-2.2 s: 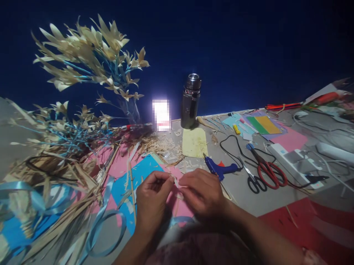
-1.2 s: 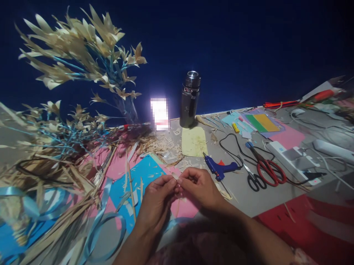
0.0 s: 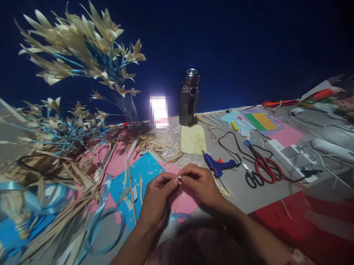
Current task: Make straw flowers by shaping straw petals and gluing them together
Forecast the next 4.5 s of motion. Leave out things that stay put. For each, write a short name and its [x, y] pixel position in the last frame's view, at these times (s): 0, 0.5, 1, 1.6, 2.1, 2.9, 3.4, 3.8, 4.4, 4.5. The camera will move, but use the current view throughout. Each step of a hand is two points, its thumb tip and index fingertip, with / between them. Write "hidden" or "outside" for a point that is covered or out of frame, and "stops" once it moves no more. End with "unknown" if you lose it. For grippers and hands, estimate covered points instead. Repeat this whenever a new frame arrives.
small straw flower piece on a thin stem: [179, 177] [178, 177] [179, 175] [178, 176] [178, 176] [175, 186] [173, 170] [185, 147] [189, 147] [190, 147]
left hand: [180, 179]/[176, 181] [178, 179]/[175, 184] [178, 177]/[173, 183] [178, 176]/[172, 179] [177, 178]/[171, 180] [175, 179]/[170, 183] [174, 162]/[168, 166] [186, 141]/[179, 145] [189, 142]/[186, 145] [190, 142]/[187, 146]
right hand: [180, 178]/[177, 179] [179, 180]/[174, 179] [181, 172]/[183, 180] [177, 177]/[180, 179] [178, 176]/[181, 180] [177, 191]/[179, 191] [223, 170]/[211, 160] [228, 167]/[219, 158] [215, 175]/[210, 173] [215, 175]/[210, 174]

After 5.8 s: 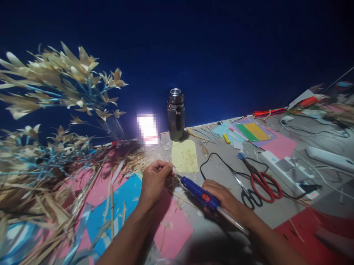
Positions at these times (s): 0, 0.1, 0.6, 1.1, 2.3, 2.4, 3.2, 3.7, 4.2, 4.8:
blue hot glue gun: [200, 194] [201, 194] [202, 182] [214, 196] stops
small straw flower piece on a thin stem: [174, 170] [173, 170] [174, 170] [186, 182] [182, 193] [182, 193] [182, 198] [178, 198] [180, 200] [179, 205]
left hand: [174, 164]/[170, 169] [174, 164]/[170, 169] [175, 166]/[171, 170] [181, 180]/[181, 184] [183, 201]/[177, 194] [183, 200]/[179, 195] [180, 198]/[178, 205] [176, 195]/[174, 203] [177, 198]/[176, 208] [176, 205]/[178, 213]
right hand: [203, 205]/[207, 206] [204, 205]/[208, 206] [211, 192]/[206, 184] [188, 185]/[190, 188] [182, 192]/[188, 195] [182, 192]/[187, 195] [181, 193]/[185, 196] [185, 188]/[184, 193] [183, 196]/[183, 202] [177, 201]/[184, 205]

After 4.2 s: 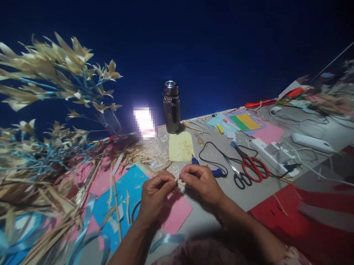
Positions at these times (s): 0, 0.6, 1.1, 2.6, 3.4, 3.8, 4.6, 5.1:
small straw flower piece on a thin stem: [179, 181] [178, 185] [176, 181] [176, 184] [176, 183] [178, 186] [172, 184] [167, 188]
left hand: [176, 180]/[175, 188] [175, 186]/[177, 191] [173, 181]/[172, 185] [174, 184]/[175, 189] [174, 183]/[174, 188] [176, 186]/[176, 191] [168, 187]/[170, 189] [163, 188]/[164, 196]
right hand: [180, 176]/[181, 183] [176, 180]/[182, 184] [182, 173]/[183, 175] [181, 179]/[180, 187] [185, 178]/[180, 183] [177, 181]/[182, 187] [176, 182]/[174, 187] [172, 186]/[169, 190]

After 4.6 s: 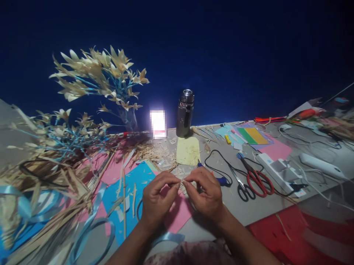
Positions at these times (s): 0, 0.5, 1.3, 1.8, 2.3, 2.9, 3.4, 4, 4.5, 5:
small straw flower piece on a thin stem: [182, 182] [177, 184] [178, 183] [175, 188] [177, 184] [174, 187] [160, 177] [143, 173] stops
left hand: [177, 184]/[180, 186] [173, 184]/[175, 191] [167, 181]/[171, 184] [148, 180]/[150, 190] [148, 185]/[143, 208] [171, 189]/[172, 191] [160, 183]/[156, 190] [140, 176]/[142, 185] unknown
right hand: [186, 181]/[184, 184] [182, 183]/[180, 186] [186, 183]/[182, 186] [181, 186]/[178, 188] [183, 182]/[180, 185] [179, 184]/[175, 186] [180, 167]/[178, 169] [179, 142]/[178, 144] [173, 142]/[174, 144] [170, 143]/[173, 147]

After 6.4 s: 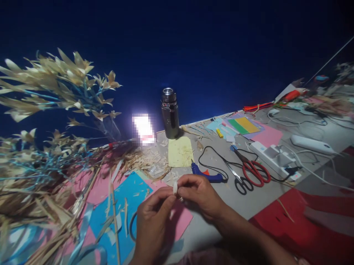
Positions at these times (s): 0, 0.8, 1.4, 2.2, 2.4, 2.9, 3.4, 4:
small straw flower piece on a thin stem: [175, 191] [169, 191] [160, 185] [165, 191] [166, 189] [170, 190] [167, 186] [169, 169]
small pale straw petal: [175, 186] [170, 188] [175, 189] [171, 191] [170, 190] [175, 191] [169, 187] [171, 171]
left hand: [179, 194]/[177, 198] [170, 192]/[169, 197] [164, 192]/[162, 192] [165, 194]/[165, 194] [167, 194]/[165, 195] [172, 196]/[171, 196] [170, 189]/[169, 192] [173, 173]/[170, 177]
right hand: [176, 192]/[177, 190] [171, 192]/[172, 188] [174, 186]/[177, 188] [170, 193]/[173, 196] [168, 196]/[172, 197] [174, 188]/[179, 192] [195, 183]/[192, 182] [211, 178]/[204, 169]

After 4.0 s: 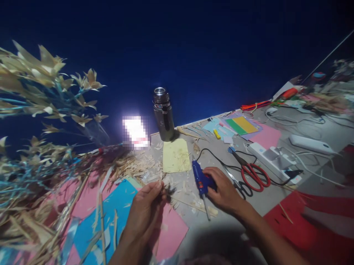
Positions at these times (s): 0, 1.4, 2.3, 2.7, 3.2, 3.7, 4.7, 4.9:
blue hot glue gun: [200, 179] [191, 197] [188, 205] [189, 205] [188, 205] [190, 204] [199, 173] [199, 173]
small straw flower piece on a thin stem: [162, 178] [162, 183] [161, 182] [162, 182] [162, 182] [162, 182] [167, 189] [170, 193]
small pale straw petal: [164, 181] [164, 186] [164, 185] [165, 185] [164, 186] [165, 185] [170, 190] [172, 194]
left hand: [166, 184]/[163, 187] [163, 186]/[163, 188] [164, 187]/[163, 188] [167, 186]/[165, 187] [165, 188]/[164, 189] [165, 187]/[164, 188] [171, 191]/[169, 193] [170, 194]/[169, 196]
right hand: [209, 185]/[201, 175] [201, 209]/[192, 203] [206, 217]/[192, 204] [207, 217]/[192, 204] [206, 215]/[191, 202] [205, 213]/[192, 201] [185, 192]/[184, 193] [174, 195]/[175, 196]

